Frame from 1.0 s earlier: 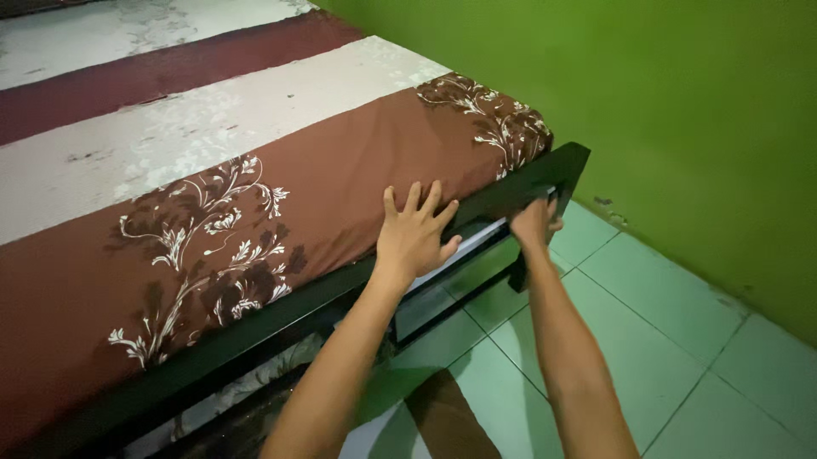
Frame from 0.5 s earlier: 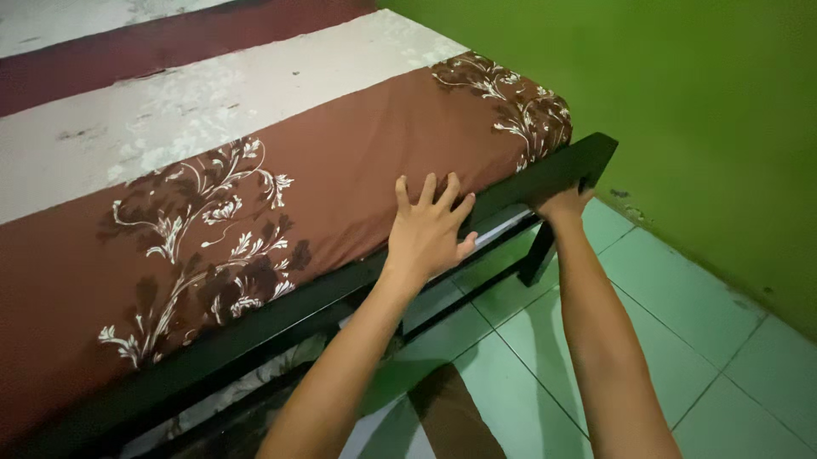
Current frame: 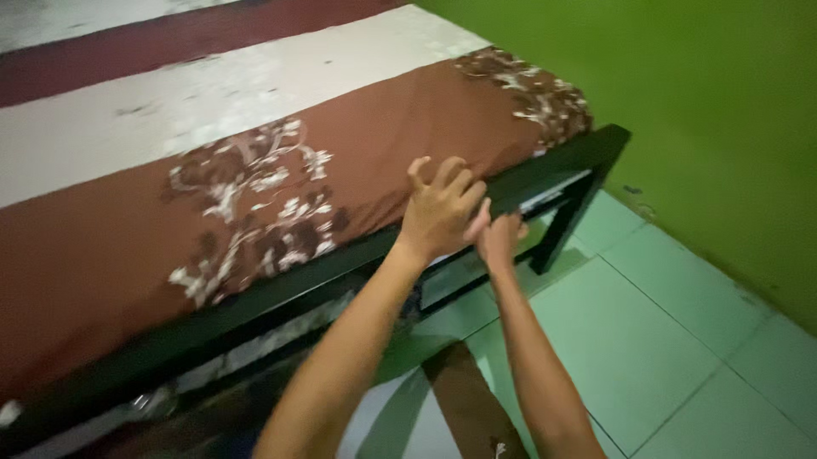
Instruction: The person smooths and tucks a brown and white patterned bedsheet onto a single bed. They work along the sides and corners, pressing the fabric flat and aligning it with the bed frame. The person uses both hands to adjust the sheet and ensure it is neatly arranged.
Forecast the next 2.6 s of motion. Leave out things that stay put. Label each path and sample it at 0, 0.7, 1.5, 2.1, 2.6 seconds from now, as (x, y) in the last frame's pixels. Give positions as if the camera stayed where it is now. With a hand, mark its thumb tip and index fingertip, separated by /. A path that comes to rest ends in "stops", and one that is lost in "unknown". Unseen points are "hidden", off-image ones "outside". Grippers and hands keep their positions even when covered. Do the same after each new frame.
brown and white patterned bedsheet: (288, 135) (269, 135) stops
left hand: (487, 207)/(479, 189) (371, 216)/(367, 186) (372, 219)/(365, 187) (371, 222)/(370, 196) (369, 222)/(367, 197)
right hand: (486, 211)/(496, 195) (467, 227)/(482, 220) (429, 248)/(439, 243) (431, 250)/(437, 247) (468, 224)/(477, 218)

